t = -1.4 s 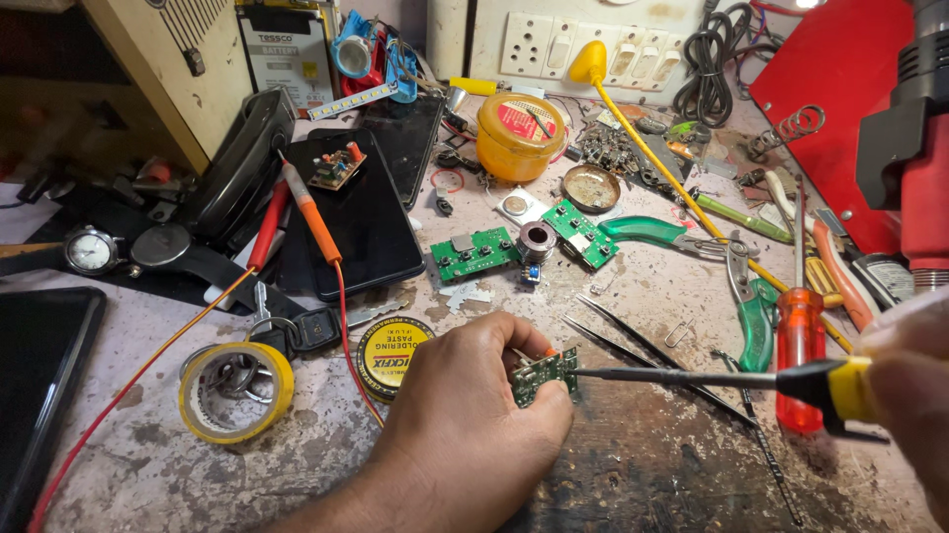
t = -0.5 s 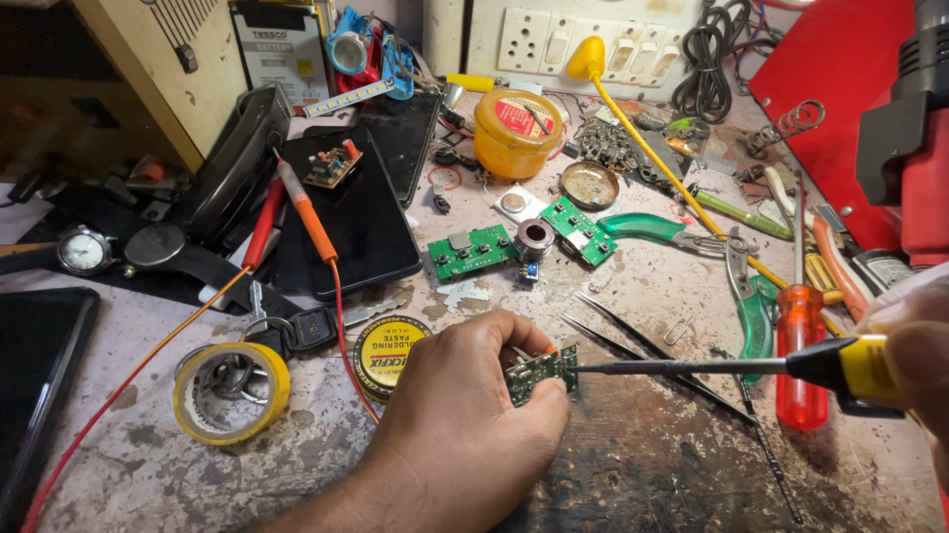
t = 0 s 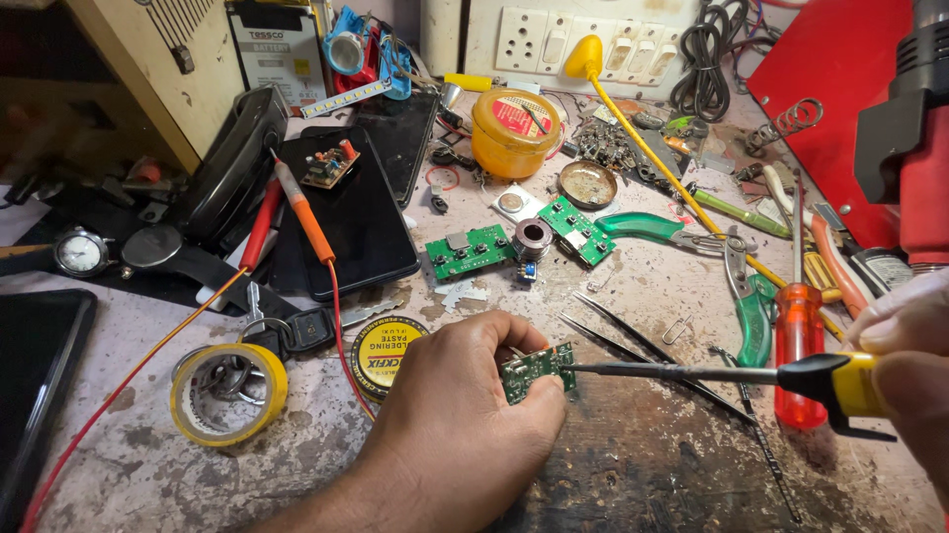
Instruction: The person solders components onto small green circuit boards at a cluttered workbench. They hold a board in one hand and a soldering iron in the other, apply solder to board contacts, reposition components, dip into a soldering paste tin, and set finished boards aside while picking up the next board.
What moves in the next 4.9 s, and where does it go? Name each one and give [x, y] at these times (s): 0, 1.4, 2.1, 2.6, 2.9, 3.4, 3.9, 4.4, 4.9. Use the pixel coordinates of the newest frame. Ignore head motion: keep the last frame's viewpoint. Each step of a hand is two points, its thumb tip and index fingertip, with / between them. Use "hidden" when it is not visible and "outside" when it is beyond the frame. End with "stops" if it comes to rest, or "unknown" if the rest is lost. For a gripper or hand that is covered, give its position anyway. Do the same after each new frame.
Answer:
small green circuit board: [537, 370] [537, 369] [536, 371] [537, 366] [537, 361] [534, 353] stops
yellow-handled soldering iron: [801, 378] [820, 414] [810, 390] [828, 383] [837, 379] [815, 421] [822, 425] [861, 401] [823, 423]
left hand: [552, 387]/[532, 361] [549, 391]/[529, 363] [549, 384]/[533, 353] [549, 381]/[533, 355] [545, 376]/[529, 353] [547, 365]/[529, 341] [546, 363]/[531, 337] [542, 365]/[527, 345] [540, 369]/[528, 349]
right hand: [833, 332]/[818, 341] [855, 387]/[836, 361] [857, 361]/[839, 383] unknown

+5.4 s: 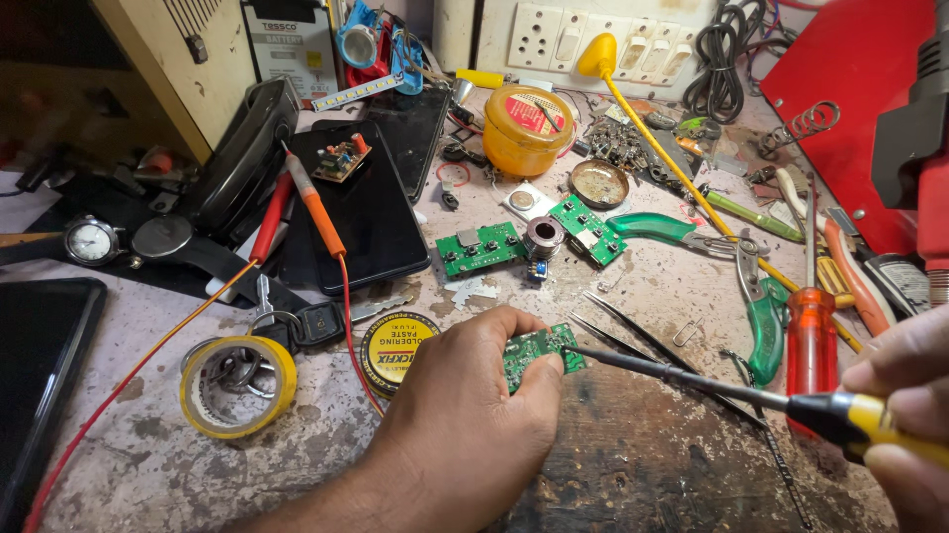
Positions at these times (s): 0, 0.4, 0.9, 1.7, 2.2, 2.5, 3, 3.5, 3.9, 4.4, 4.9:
yellow-handled soldering iron: [810, 412] [811, 371] [824, 325] [837, 363] [809, 375] [809, 393] [817, 397] [793, 412] [803, 409] [802, 411] [889, 262]
right hand: [867, 443]/[900, 403] [889, 375]/[904, 330] [869, 325]/[874, 334] [871, 337]/[878, 355] [897, 364]/[898, 381] [896, 389]/[907, 367] [887, 372]/[896, 356] [879, 377]/[886, 363] [880, 370]/[884, 359] [883, 362]/[883, 353] [901, 297]/[887, 291]

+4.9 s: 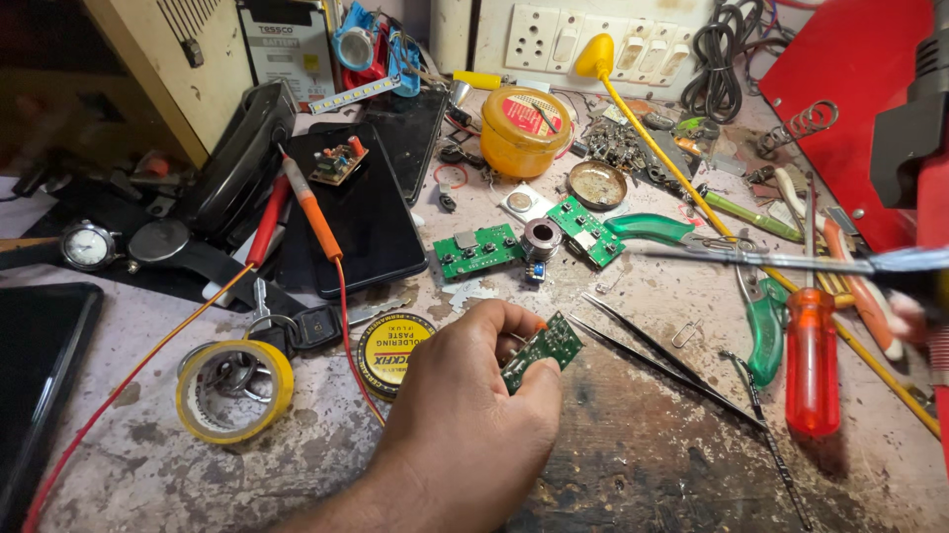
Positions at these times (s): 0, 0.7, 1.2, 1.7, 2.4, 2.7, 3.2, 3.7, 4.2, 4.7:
yellow-handled soldering iron: [888, 262] [761, 247] [758, 247] [758, 245] [888, 365] [858, 377] [839, 382] [830, 395] [832, 396] [842, 399]
right hand: [901, 298]/[886, 292] [821, 214]/[823, 224] [823, 222]/[826, 221] [820, 218]/[820, 227] [856, 310]/[846, 316] [849, 352]/[839, 371] [859, 365]/[836, 392] [859, 380]/[838, 410] stops

